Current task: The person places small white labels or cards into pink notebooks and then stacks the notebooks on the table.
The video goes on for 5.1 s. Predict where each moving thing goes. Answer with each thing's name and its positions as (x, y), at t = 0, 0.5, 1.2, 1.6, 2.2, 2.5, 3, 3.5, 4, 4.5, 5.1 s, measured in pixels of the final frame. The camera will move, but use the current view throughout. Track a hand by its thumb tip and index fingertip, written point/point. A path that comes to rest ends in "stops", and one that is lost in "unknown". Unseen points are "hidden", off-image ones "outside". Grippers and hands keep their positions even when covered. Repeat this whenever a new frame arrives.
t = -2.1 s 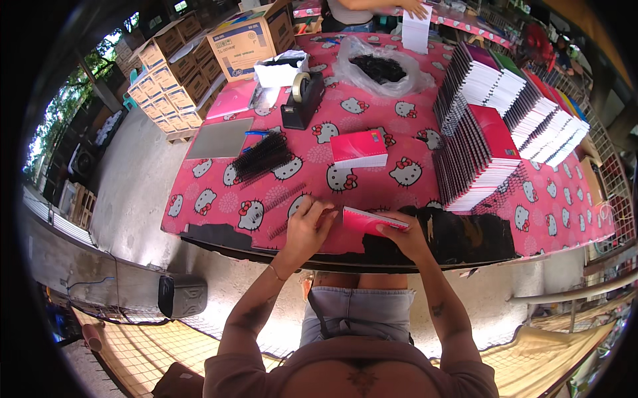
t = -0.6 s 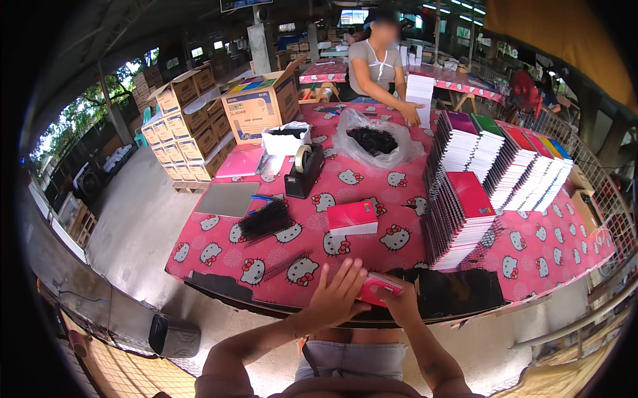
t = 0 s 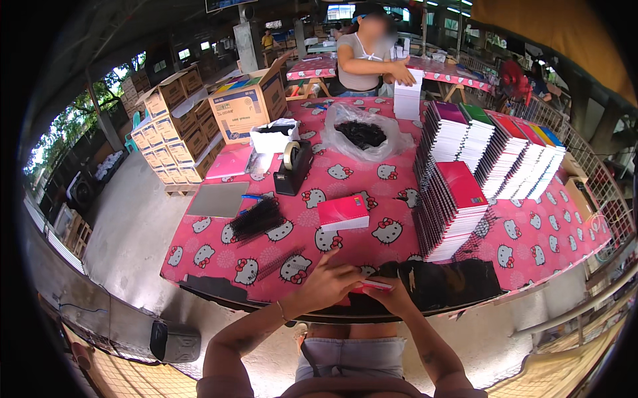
pink notebook: (367, 286) (369, 283) (350, 276) (359, 279) (360, 285) (378, 249) (460, 182) stops
pink notebook: (342, 210) (342, 210) (342, 210) (342, 210) (342, 210) (342, 210) (342, 210) (347, 208) (372, 267) (365, 273) (365, 272)
black spiral coil: (369, 282) (371, 280) (352, 271) (363, 276) (363, 280) hidden hidden hidden hidden hidden hidden
black spiral coil: (276, 263) (276, 263) (276, 263) (276, 263) (276, 263) (276, 263) (276, 263) (276, 263) (276, 263) (294, 259) (317, 254)
left hand: (360, 286)/(364, 278) (367, 305)/(357, 270) (366, 313)/(361, 278) (368, 289)/(367, 265) (366, 287)/(367, 275) (384, 267)/(388, 249) (456, 159)/(463, 149) (342, 222)/(347, 212) (353, 257)/(360, 245) (297, 253)/(293, 243) (313, 258)/(315, 249)
right hand: (365, 290)/(362, 281) (364, 289)/(362, 279) (359, 286)/(357, 270) (357, 289)/(356, 274) (379, 285)/(383, 280) (402, 271)/(413, 249) (474, 185)/(480, 175) (448, 207)/(457, 186) (384, 272)/(396, 242) (371, 277)/(372, 267) (370, 276)/(370, 267)

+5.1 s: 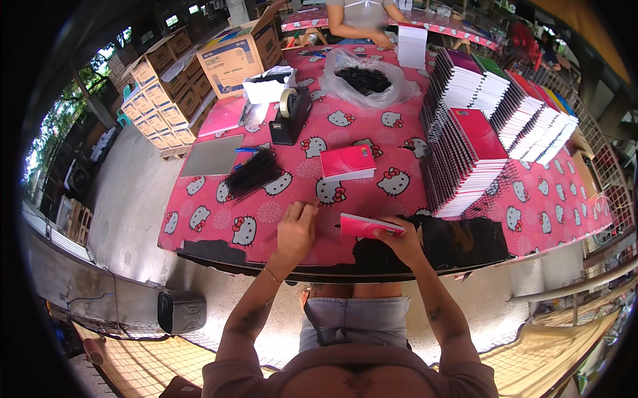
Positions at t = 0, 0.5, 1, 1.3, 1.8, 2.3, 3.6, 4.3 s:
pink notebook: (370, 227) (369, 225) (369, 227) (368, 227) (371, 231) (366, 236) (373, 242) (370, 240)
black spiral coil: (317, 208) (320, 212) (324, 216) (326, 215) (340, 219) (343, 221) (375, 231) (373, 236)
left hand: (313, 212)/(315, 202) (281, 200)/(277, 193) (333, 224)/(334, 214) (334, 220)/(335, 211) (345, 224)/(344, 202) (342, 223)/(339, 218) (368, 267)/(352, 224) (377, 255)/(365, 214)
right hand: (374, 232)/(375, 221) (374, 230)/(375, 220) (375, 232)/(374, 221) (374, 233)/(374, 223) (375, 233)/(375, 223) (369, 237)/(370, 226) (364, 243)/(364, 226) (363, 244)/(360, 231)

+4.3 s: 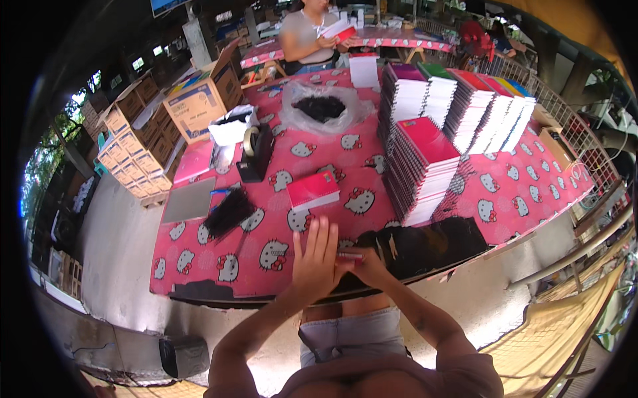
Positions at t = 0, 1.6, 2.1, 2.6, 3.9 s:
pink notebook: (344, 259) (339, 260) (355, 264) (422, 136) (424, 137)
pink notebook: (313, 188) (313, 188) (313, 188) (313, 188) (348, 240)
left hand: (354, 271)/(335, 236) (350, 261)/(347, 250) (350, 263)/(355, 250) (407, 145)/(418, 138) (330, 240)/(338, 227)
right hand: (340, 264)/(335, 252) (361, 254)/(357, 250) (365, 252)/(370, 245) (400, 308)/(395, 304) (377, 276)/(385, 238)

